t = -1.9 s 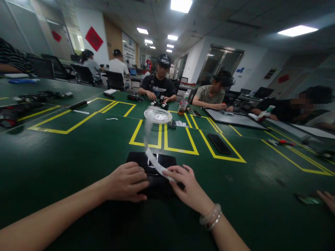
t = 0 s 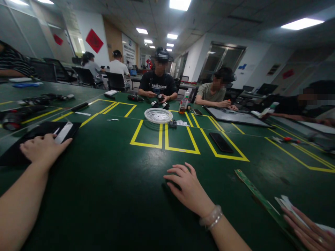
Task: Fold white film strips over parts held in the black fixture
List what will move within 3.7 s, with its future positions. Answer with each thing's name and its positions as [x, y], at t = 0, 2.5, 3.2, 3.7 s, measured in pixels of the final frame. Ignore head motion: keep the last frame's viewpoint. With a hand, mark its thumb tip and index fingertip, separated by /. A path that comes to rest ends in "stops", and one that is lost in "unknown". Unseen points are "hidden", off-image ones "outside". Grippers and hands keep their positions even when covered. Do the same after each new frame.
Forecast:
black rectangular fixture plate: hidden [112, 132] [149, 171] [147, 170]
white film strip: hidden [193, 153] [182, 127] [132, 172]
right hand: [171, 184]/[164, 179] [195, 156]/[190, 157] [176, 169]/[174, 158] [167, 184]/[160, 173]

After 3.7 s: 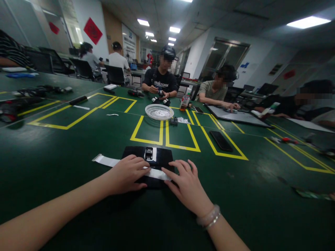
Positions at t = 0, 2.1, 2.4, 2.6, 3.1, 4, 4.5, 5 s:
black rectangular fixture plate: [148, 166] [54, 138] [54, 138] [54, 138] [54, 138] [67, 134] [153, 168] [153, 168]
white film strip: [133, 168] [65, 137] [76, 137] [107, 143] [140, 167] [194, 150] [197, 149] [168, 136]
left hand: [144, 183]/[151, 171] [85, 135]/[72, 141] [92, 134]/[86, 129] [117, 144]/[121, 132] [138, 172]/[150, 162] [88, 133]/[71, 126] [144, 189]/[155, 162] [148, 200]/[150, 184]
right hand: [168, 180]/[162, 170] [170, 180]/[165, 163] [170, 180]/[164, 164] [168, 183]/[162, 171] [165, 186]/[165, 180] [196, 154]/[192, 154] [198, 153]/[197, 151] [173, 176]/[164, 171]

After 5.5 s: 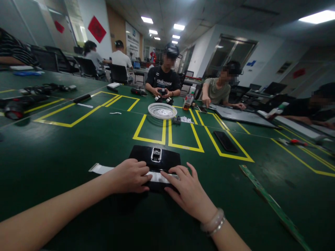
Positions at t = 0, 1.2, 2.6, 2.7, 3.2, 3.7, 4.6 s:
black rectangular fixture plate: [155, 167] [79, 133] [63, 134] [65, 134] [99, 132] [160, 174] [155, 167]
white film strip: [134, 174] [82, 136] [175, 133] [194, 139] [201, 151] [195, 149] [139, 171]
left hand: [145, 187]/[149, 177] [95, 132]/[90, 128] unknown
right hand: [168, 187]/[161, 176] [170, 184]/[165, 172] [194, 159]/[193, 153] [200, 155]/[199, 151] [203, 157]/[198, 153] [196, 158]/[196, 149] [176, 181]/[166, 174]

